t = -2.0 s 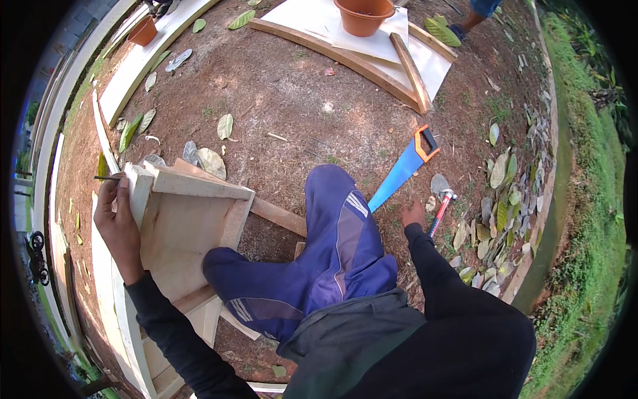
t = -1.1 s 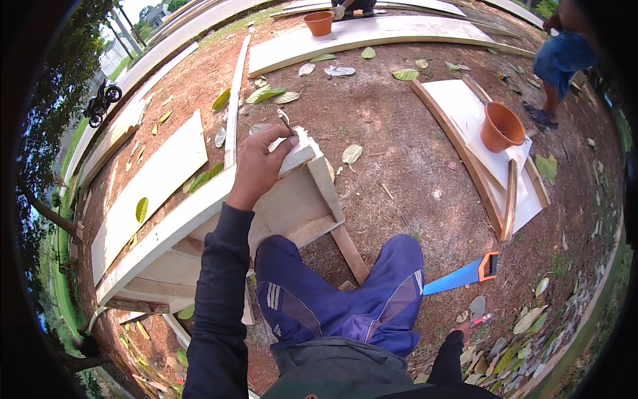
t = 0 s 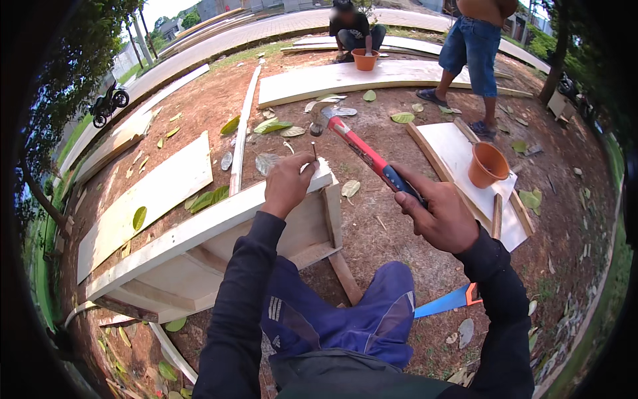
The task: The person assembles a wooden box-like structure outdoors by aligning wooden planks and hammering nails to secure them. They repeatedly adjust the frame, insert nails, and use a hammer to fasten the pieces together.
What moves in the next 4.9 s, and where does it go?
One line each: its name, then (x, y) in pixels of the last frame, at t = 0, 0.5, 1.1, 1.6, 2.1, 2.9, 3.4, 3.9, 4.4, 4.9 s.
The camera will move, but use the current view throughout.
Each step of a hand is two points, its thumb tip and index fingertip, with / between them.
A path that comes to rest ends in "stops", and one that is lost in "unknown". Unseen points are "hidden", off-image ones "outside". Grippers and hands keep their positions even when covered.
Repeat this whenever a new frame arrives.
red-handled claw hammer: (367, 154) (362, 107) (357, 153) (389, 198) (381, 202) (377, 200) (379, 195) (385, 209) (390, 188) (386, 163)
wooden box frame with plywood panel: (219, 249) (219, 249) (219, 249) (221, 248) (223, 251) (235, 249) (229, 252) (233, 253) (223, 252) (215, 247)
left hand: (314, 164)/(312, 161) (317, 162)/(314, 161) (316, 163)/(315, 160) (337, 198)/(305, 165) (322, 190)/(293, 161) (308, 201)/(287, 165) (306, 204)/(286, 166) (306, 203)/(288, 165) (312, 198)/(294, 166) (321, 193)/(301, 170)
right hand: (402, 198)/(396, 169) (402, 166)/(392, 127) (396, 184)/(384, 150) (394, 228)/(389, 211) (382, 238)/(372, 223) (371, 248)/(362, 235) (372, 245)/(362, 232) (380, 253)/(374, 241) (392, 242)/(389, 222) (406, 219)/(403, 189)

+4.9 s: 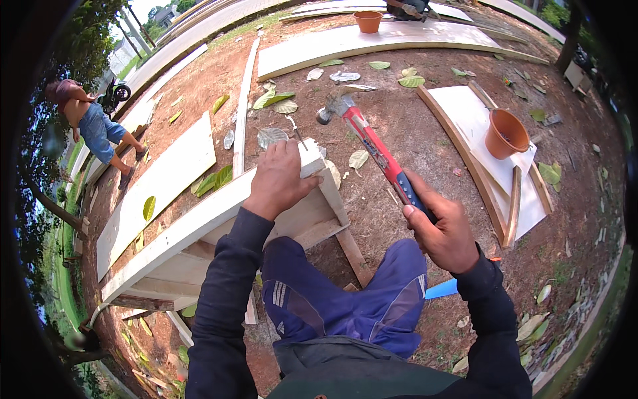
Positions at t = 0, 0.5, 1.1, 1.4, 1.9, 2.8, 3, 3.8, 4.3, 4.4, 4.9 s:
red-handled claw hammer: (379, 152) (379, 194) (362, 198) (362, 197) (379, 163) (355, 154) (357, 156) (362, 123) (375, 119) (374, 120) (393, 100)
wooden box frame with plywood panel: (217, 237) (241, 229) (255, 230) (254, 231) (243, 227) (172, 276) stops
left hand: (316, 178)/(293, 154) (312, 183)/(290, 153) (305, 185)/(285, 161) (306, 186)/(287, 161) (312, 185)/(291, 160) (331, 174)/(321, 147) (333, 174)/(325, 148) (335, 165)/(323, 130) (337, 167)/(326, 129) (337, 167)/(325, 130) (334, 168)/(320, 141)
right hand: (409, 213)/(407, 175) (393, 223)/(385, 205) (381, 230)/(371, 210) (379, 230)/(369, 211) (403, 215)/(399, 180) (420, 192)/(392, 159) (423, 191)/(393, 160) (420, 172)/(407, 138) (427, 161)/(416, 128) (426, 162)/(414, 129) (446, 144)/(437, 124)

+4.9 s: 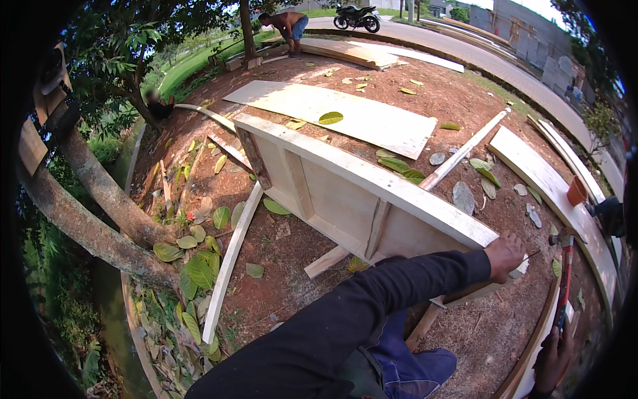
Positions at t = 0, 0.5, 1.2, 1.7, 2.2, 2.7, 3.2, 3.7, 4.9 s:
red-handled claw hammer: (565, 281) (563, 295) (589, 266) (590, 274) (551, 289) (577, 273) hidden (591, 301) (582, 302)
wooden box frame with plywood panel: (364, 205) (381, 211) (408, 222) (414, 224) (415, 222) (413, 221) stops
left hand: (502, 275)/(514, 251) (503, 279)/(514, 255) (495, 275)/(504, 248) (497, 274)/(505, 247) (500, 273)/(507, 247) (499, 271)/(507, 246) (497, 269)/(503, 244) (501, 269)/(509, 239) (502, 270)/(512, 234)
right hand: (556, 331)/(563, 317) (553, 339)/(563, 321) (563, 330)/(580, 305) (565, 326)/(583, 301) (543, 333)/(560, 307) (561, 332)/(580, 305) (578, 329)/(598, 304) (562, 332)/(584, 309) (553, 332)/(575, 311)

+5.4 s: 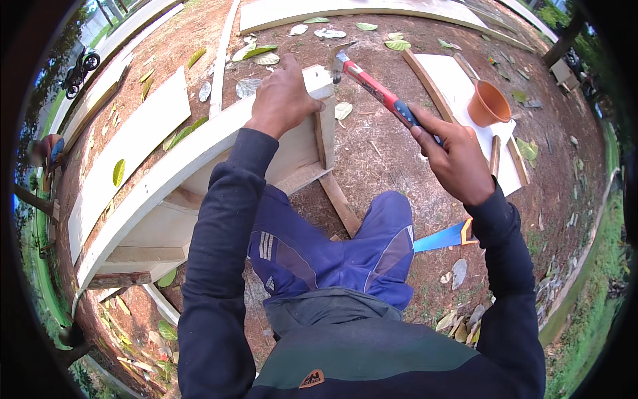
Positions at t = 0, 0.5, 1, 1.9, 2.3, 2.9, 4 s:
red-handled claw hammer: (381, 94) (376, 92) (373, 71) (574, 49) (542, 37) (364, 87) (454, 51)
left hand: (323, 103)/(293, 67) (319, 102)/(288, 64) (302, 111)/(278, 75) (282, 105)/(273, 85) (279, 109)/(268, 92) (285, 107)/(276, 89) (278, 110)/(270, 80)
right hand: (414, 124)/(408, 92) (408, 130)/(406, 93) (414, 119)/(411, 84) (550, 63)/(538, 21) (519, 40)/outside (410, 120)/(411, 82) (459, 105)/(462, 70)

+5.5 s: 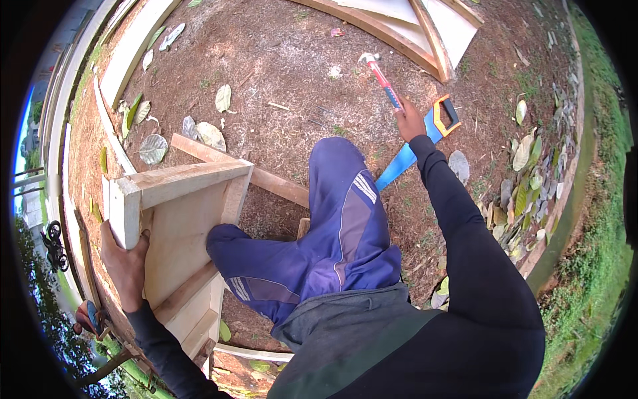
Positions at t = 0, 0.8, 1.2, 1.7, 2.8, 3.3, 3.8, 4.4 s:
red-handled claw hammer: (383, 82) (333, 105) (333, 105) (333, 105) (333, 105) (386, 87) (372, 61) (151, 64)
wooden box frame with plywood panel: (181, 249) (184, 285) (185, 274) (181, 267) stops
long steel nail: hidden hidden (114, 146) (71, 260) (77, 224) (67, 234) (72, 244) (78, 251)
left hand: (141, 235)/(118, 222) (134, 216)/(123, 197) (130, 208)/(126, 199) (132, 181)/(129, 176) (125, 185)/(123, 183) (124, 182)/(123, 181) (126, 167)/(126, 164) (129, 176)/(129, 172)
right hand: (398, 113)/(402, 104) (335, 103)/(335, 98) (180, 114)/(169, 99) (123, 160)/(101, 152) (191, 139)/(178, 120) (393, 114)/(403, 108) (373, 68)/(377, 75) (222, 86)/(225, 62)

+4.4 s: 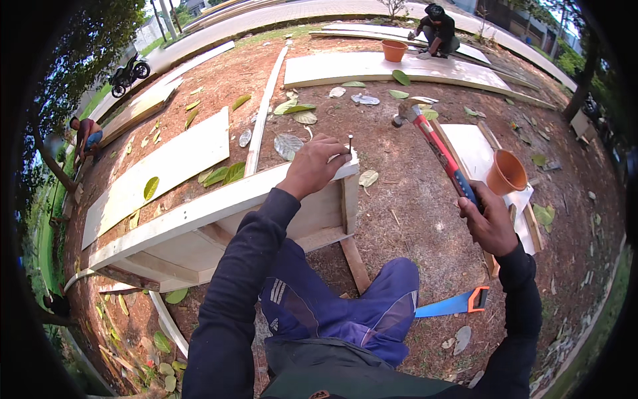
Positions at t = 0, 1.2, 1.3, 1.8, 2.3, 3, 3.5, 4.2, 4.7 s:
red-handled claw hammer: (442, 153) (454, 95) (402, 151) (398, 155) (403, 153) (520, 87) (543, 91) (399, 151) (391, 167)
wooden box frame with plywood panel: (224, 229) (224, 229) (224, 229) (228, 220) (230, 218) (223, 223) (224, 221) (231, 218) (230, 220)
left hand: (348, 158)/(346, 155) (350, 156)/(347, 155) (354, 156)/(350, 154) (331, 142)/(335, 142) (331, 137)/(334, 137) (319, 137)/(323, 138) (321, 135)/(326, 136) (324, 131)/(329, 134) (329, 133)/(334, 136)
right hand: (462, 200)/(462, 190) (456, 175)/(459, 128) (441, 195)/(440, 152) (436, 196)/(434, 156) (438, 192)/(440, 152) (503, 153)/(516, 105) (515, 151)/(527, 108) (437, 203)/(448, 164) (425, 211)/(434, 174)

